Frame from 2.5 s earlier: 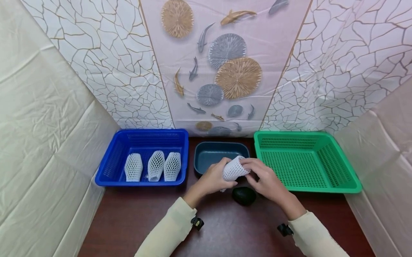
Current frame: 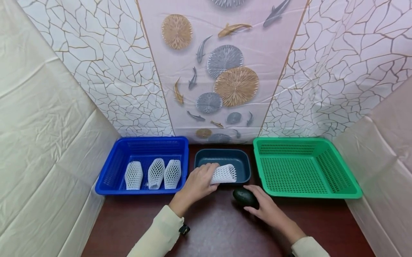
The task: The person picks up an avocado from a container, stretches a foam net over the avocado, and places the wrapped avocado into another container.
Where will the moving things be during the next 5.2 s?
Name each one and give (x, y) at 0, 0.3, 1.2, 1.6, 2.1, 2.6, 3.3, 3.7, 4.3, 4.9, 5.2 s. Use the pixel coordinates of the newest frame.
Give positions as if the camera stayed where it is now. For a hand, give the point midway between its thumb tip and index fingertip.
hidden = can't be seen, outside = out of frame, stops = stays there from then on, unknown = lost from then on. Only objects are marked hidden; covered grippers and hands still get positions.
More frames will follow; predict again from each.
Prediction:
dark green avocado: (245, 198) (244, 193) (249, 175) (247, 176) (240, 177) (238, 177) (237, 181) (237, 185) (236, 184) (236, 177) (237, 178)
white foam net: (223, 174) (222, 173) (223, 174) (224, 175) (225, 177) (226, 178) (229, 182) (231, 186) (232, 184) (230, 177) (232, 177)
left hand: (223, 173) (222, 172) (224, 172) (225, 173) (228, 175) (233, 177) (239, 181) (240, 183) (239, 179) (226, 173) (230, 174)
right hand: (247, 195) (246, 191) (252, 174) (248, 175) (244, 176) (244, 175) (241, 179) (240, 183) (240, 180) (247, 175) (247, 175)

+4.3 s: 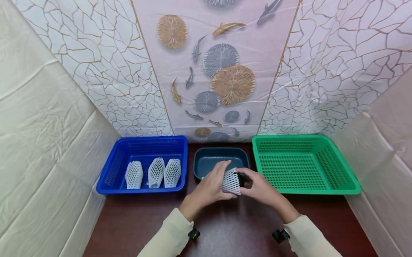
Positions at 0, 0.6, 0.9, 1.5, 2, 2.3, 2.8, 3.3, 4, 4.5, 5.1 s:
dark green avocado: (234, 181) (234, 175) (235, 175) (233, 175) (231, 173) (231, 174) (231, 177) (231, 177) (205, 165) (171, 158) (135, 156)
white foam net: (230, 182) (228, 175) (230, 175) (232, 176) (231, 173) (233, 174) (234, 177) (234, 178) (207, 163) (172, 157) (136, 155)
left hand: (237, 176) (224, 171) (228, 172) (234, 173) (230, 171) (231, 174) (235, 176) (236, 175) (208, 165) (176, 158) (139, 157)
right hand: (238, 178) (245, 173) (245, 173) (239, 174) (241, 171) (242, 171) (239, 172) (236, 173) (230, 170) (203, 180) (186, 192)

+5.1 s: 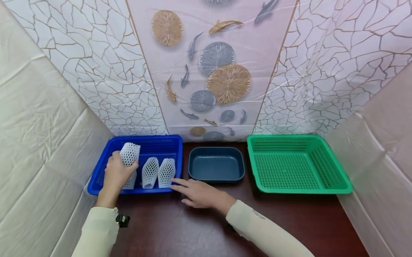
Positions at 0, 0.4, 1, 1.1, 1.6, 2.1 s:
dark green avocado: (128, 156) (115, 160) (115, 165) (117, 165) (119, 168) (119, 169)
white foam net: (129, 154) (115, 159) (116, 163) (117, 163) (119, 167) (120, 168)
left hand: (132, 156) (119, 163) (119, 167) (120, 166) (121, 168) (122, 170)

